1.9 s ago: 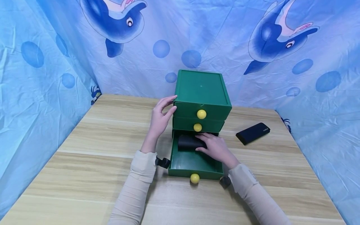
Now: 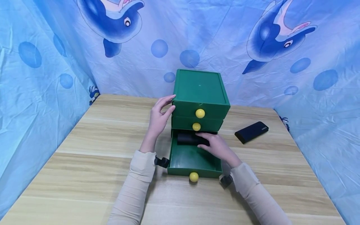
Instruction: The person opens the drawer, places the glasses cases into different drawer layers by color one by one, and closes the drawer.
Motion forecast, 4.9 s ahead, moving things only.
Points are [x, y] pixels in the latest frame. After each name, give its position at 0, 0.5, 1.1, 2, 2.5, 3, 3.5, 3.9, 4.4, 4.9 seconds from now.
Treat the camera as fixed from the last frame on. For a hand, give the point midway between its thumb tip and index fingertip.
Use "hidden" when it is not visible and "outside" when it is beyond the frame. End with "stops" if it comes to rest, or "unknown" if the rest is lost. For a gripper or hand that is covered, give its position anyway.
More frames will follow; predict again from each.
right hand: [194, 141] [194, 141] [197, 141] [206, 139] [213, 137] [223, 135] [231, 133] [237, 132] [240, 135] [244, 137]

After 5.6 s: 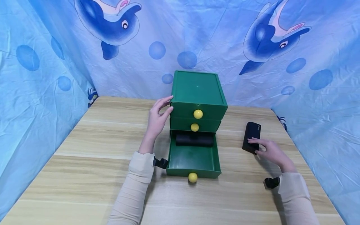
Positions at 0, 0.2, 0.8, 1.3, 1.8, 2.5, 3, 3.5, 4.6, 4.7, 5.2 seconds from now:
black glasses case with gold logo: [251, 137] [251, 137] [252, 137] [251, 136] [249, 135] [243, 137] [243, 137] [243, 136] [244, 142] [243, 142] [241, 147]
right hand: [251, 147] [251, 147] [253, 134] [251, 137] [247, 139] [242, 143] [242, 142] [244, 141] [247, 147] [248, 149] [245, 153]

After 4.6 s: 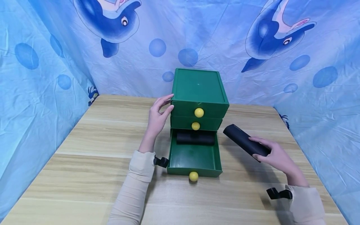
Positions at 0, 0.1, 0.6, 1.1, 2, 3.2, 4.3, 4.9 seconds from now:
black glasses case with gold logo: [246, 142] [246, 142] [243, 147] [233, 149] [207, 151] [194, 157] stops
right hand: [249, 147] [250, 148] [247, 153] [238, 153] [212, 156] [198, 161] [197, 161] [196, 157]

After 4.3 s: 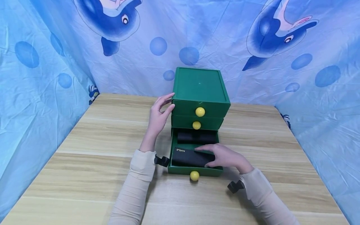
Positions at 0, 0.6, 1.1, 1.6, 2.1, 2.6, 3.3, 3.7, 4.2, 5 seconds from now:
black glasses case with gold logo: [193, 157] [194, 157] [194, 157] [193, 157] [193, 156] [192, 148] stops
green drawer with yellow knob: [195, 159] [195, 159] [195, 159] [195, 159] [195, 157] [193, 152] stops
right hand: [197, 160] [197, 156] [196, 158] [193, 164] [193, 159] [192, 151] [194, 152] [196, 154] [196, 161] [195, 167]

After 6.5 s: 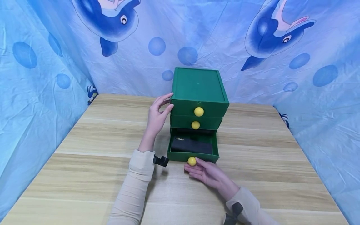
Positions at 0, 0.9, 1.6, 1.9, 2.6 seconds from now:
black glasses case with gold logo: [192, 146] [193, 138] [193, 134] hidden hidden
green drawer with yellow knob: [193, 149] [194, 145] [194, 140] [194, 139] [193, 135]
right hand: [189, 161] [192, 151] [191, 145] [191, 143] [191, 138]

